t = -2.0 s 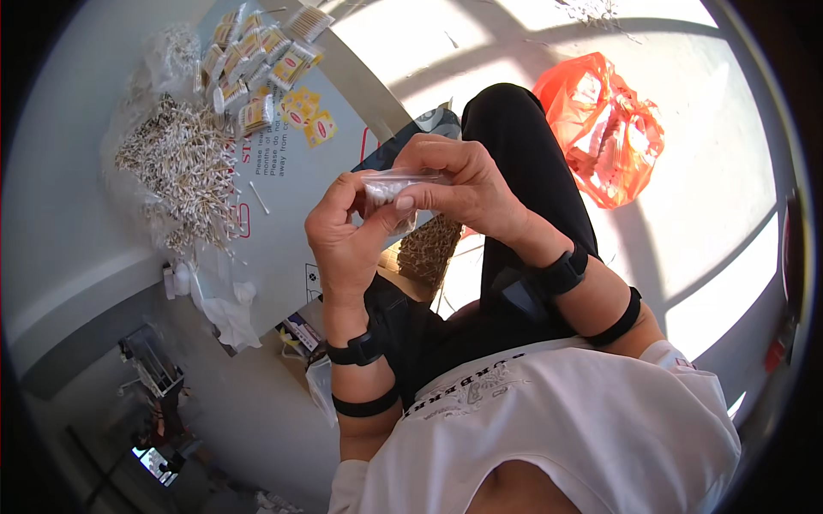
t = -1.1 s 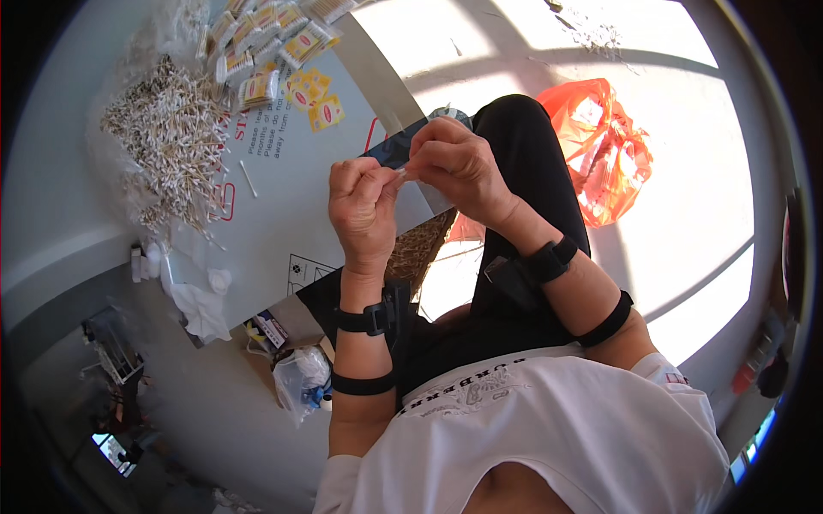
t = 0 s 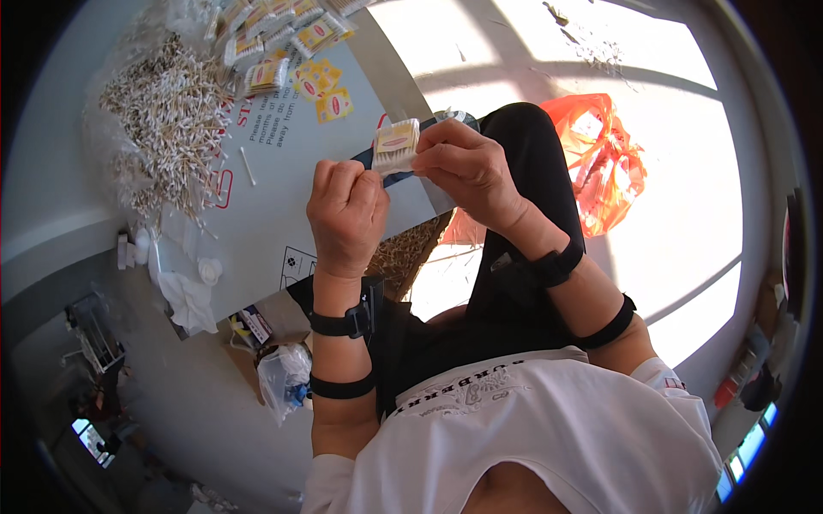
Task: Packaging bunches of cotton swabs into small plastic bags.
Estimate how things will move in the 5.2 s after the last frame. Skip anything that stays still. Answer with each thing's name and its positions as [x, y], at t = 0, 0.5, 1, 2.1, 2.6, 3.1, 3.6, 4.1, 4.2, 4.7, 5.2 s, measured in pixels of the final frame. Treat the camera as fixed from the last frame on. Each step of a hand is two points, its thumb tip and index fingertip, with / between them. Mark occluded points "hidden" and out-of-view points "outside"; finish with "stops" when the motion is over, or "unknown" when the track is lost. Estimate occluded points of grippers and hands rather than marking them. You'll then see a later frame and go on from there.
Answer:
small clear plastic bag: [395, 148] [397, 159] [399, 163] [394, 201] [394, 201] [386, 201] [392, 186] [407, 195] [409, 195] [387, 195] [395, 194]
bunch of cotton swabs: [395, 146] [396, 155] [399, 159] [394, 201] [394, 201] [386, 202] [395, 187] [404, 195] [405, 195] [387, 195] [391, 191]
left hand: [369, 181]/[371, 183] [421, 222]/[415, 169] [409, 217]/[396, 166] [388, 201]/[383, 204] [386, 199]/[387, 198] [383, 206]/[384, 197] [357, 189]/[352, 186] [410, 228]/[394, 175] [410, 226]/[393, 173] [372, 215]/[372, 165] [396, 213]/[375, 164]
right hand: [419, 175]/[426, 168] [429, 193]/[432, 191] [430, 189]/[432, 187] [400, 205]/[406, 198] [402, 197]/[405, 192] [409, 194]/[409, 191] [400, 146]/[402, 138] [442, 168]/[438, 173] [440, 175]/[437, 182] [414, 232]/[418, 240] [417, 202]/[418, 212]

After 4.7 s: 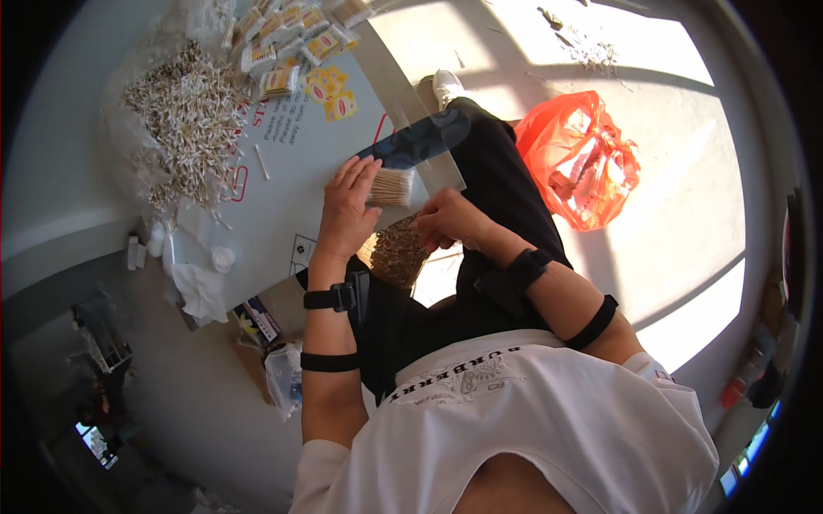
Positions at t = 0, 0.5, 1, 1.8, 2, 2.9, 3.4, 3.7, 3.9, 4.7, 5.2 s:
small clear plastic bag: [390, 188] [397, 186] [392, 179] [388, 177] [391, 172] [397, 172] stops
bunch of cotton swabs: [390, 188] [393, 184] [390, 178] [388, 177] [391, 172] [397, 172] stops
left hand: [376, 207]/[376, 160] [398, 205]/[379, 160] [405, 191]/[366, 152] [387, 184]/[377, 163] [379, 179]/[379, 150] [388, 181]/[389, 163] [396, 178]/[387, 164] [404, 178]/[394, 164] [405, 176]/[396, 163] [396, 176]/[396, 164] [391, 179]/[394, 157]
right hand: [414, 221]/[419, 229] [417, 194]/[418, 203] [409, 186]/[414, 192] [396, 186]/[396, 176] [401, 183]/[398, 166] [409, 181]/[404, 166] [408, 181]/[402, 166] [408, 182]/[403, 166] stops

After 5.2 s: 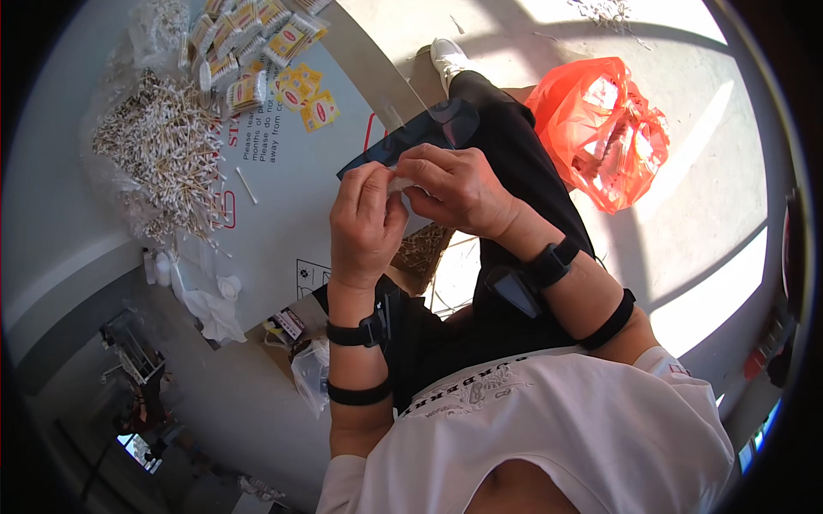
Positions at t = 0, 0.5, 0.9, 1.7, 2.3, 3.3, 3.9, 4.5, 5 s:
small clear plastic bag: [399, 182] [398, 183] [404, 180] [405, 180] [405, 174] [408, 150] [410, 168] [387, 180] [395, 176]
bunch of cotton swabs: [399, 184] [398, 183] [401, 181] [405, 180] [405, 174] [409, 149] [416, 163] [385, 176] [394, 172]
left hand: [390, 192]/[389, 169] [386, 190]/[387, 171] [384, 191]/[385, 170] [398, 184]/[397, 175] [401, 189]/[388, 170] [357, 168]/[365, 163] [375, 176]/[377, 190] [381, 177]/[386, 193] [385, 178]/[393, 188]
right hand: [414, 191]/[404, 173] [410, 189]/[405, 172] [414, 186]/[410, 171] [411, 198]/[408, 176] [414, 185]/[409, 170] [429, 138]/[430, 139] [428, 133]/[418, 141] [396, 200]/[402, 190] [409, 190]/[415, 188]

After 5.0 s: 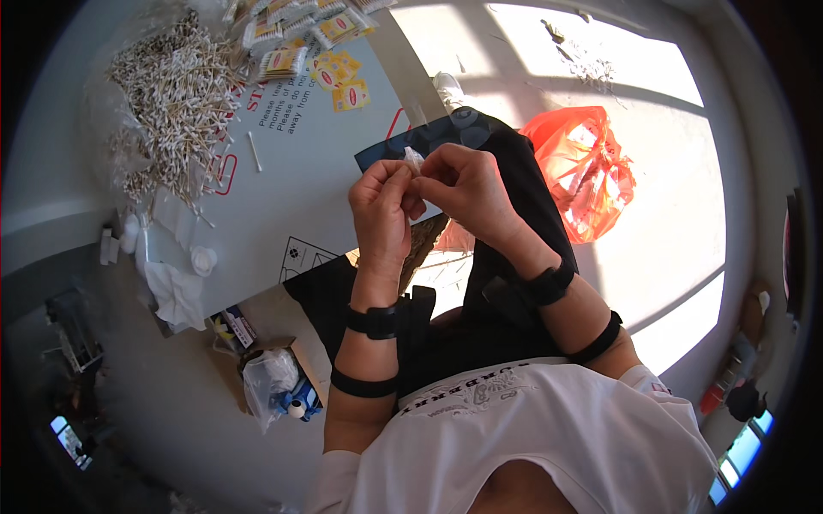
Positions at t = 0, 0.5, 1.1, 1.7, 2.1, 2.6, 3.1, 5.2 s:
small clear plastic bag: [413, 163] [413, 167] [401, 173] [401, 170] [376, 164] [354, 157] [349, 155] [348, 164]
bunch of cotton swabs: [413, 159] [412, 162] [400, 172] [405, 168] [378, 164] [355, 157] [352, 156] [348, 166]
left hand: [404, 164]/[410, 173] [414, 165]/[413, 176] [381, 173]/[377, 181] [367, 174]/[375, 168] [343, 164]/[352, 173] [320, 162]/[324, 169] [318, 150]/[319, 160] [303, 158]/[318, 155]
right hand: [424, 178]/[428, 179] [423, 175]/[426, 177] [426, 150]/[425, 156] [424, 128]/[418, 156] [390, 121]/[389, 145] [360, 119]/[385, 133] [354, 112]/[376, 141] [345, 111]/[365, 140]

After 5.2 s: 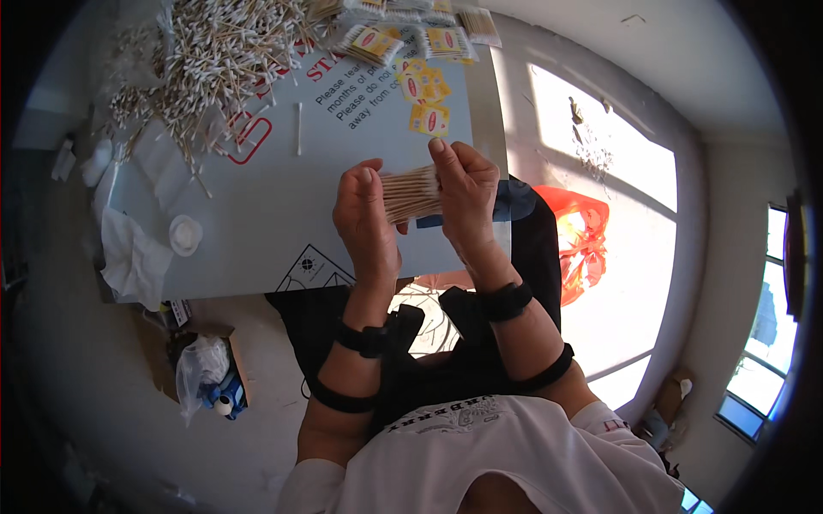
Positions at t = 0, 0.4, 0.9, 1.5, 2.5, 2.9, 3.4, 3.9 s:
small clear plastic bag: [417, 193] [419, 187] [427, 177] [467, 165] [582, 199] [557, 195] [545, 195] [549, 196]
bunch of cotton swabs: [410, 193] [409, 188] [396, 178] [354, 162] stops
left hand: [373, 166]/[381, 167] [369, 159]/[384, 170] [359, 151]/[374, 168] [330, 131]/[329, 153] [528, 179]/[532, 176] [521, 179]/[523, 181] [508, 189]/[511, 190] [495, 199]/[500, 197]
right hand: [436, 138]/[440, 175] [436, 145]/[441, 183] [433, 143]/[441, 178] [492, 129]/[476, 151] [566, 186]/[573, 190] [535, 185]/[525, 201] [508, 187]/[509, 194] [504, 195]/[498, 198]

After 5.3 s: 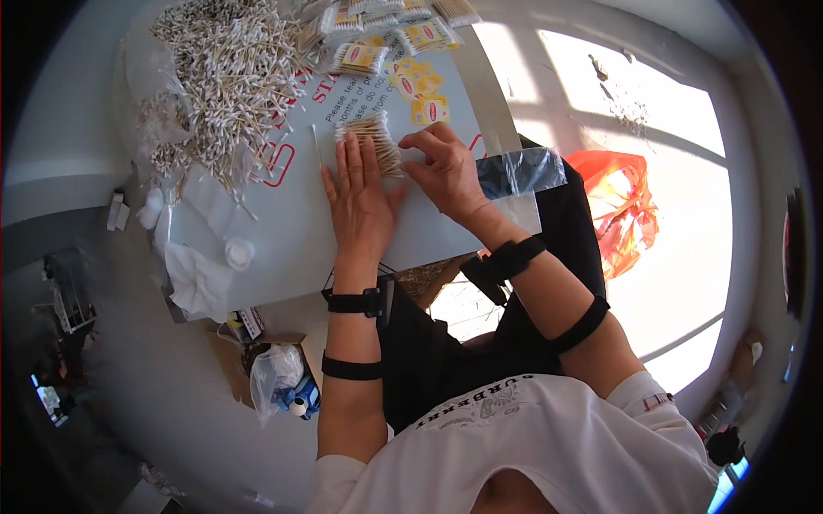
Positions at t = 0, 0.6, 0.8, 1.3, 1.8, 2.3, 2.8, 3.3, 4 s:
small bunch of a few cotton swabs: hidden [401, 189] [411, 191] [417, 205] [417, 202] [415, 202] [418, 202] stops
left hand: [399, 185]/[363, 140] [395, 210]/[379, 162] [399, 220]/[397, 181] [422, 243]/[393, 192] [432, 238]/[389, 190] unknown
right hand: [407, 167]/[404, 146] [418, 190]/[421, 185] [425, 192]/[425, 185] [436, 212]/[435, 195] [436, 215]/[439, 204] [435, 217]/[443, 211] [429, 215]/[433, 191] [406, 176]/[403, 160] [404, 174]/[409, 165]

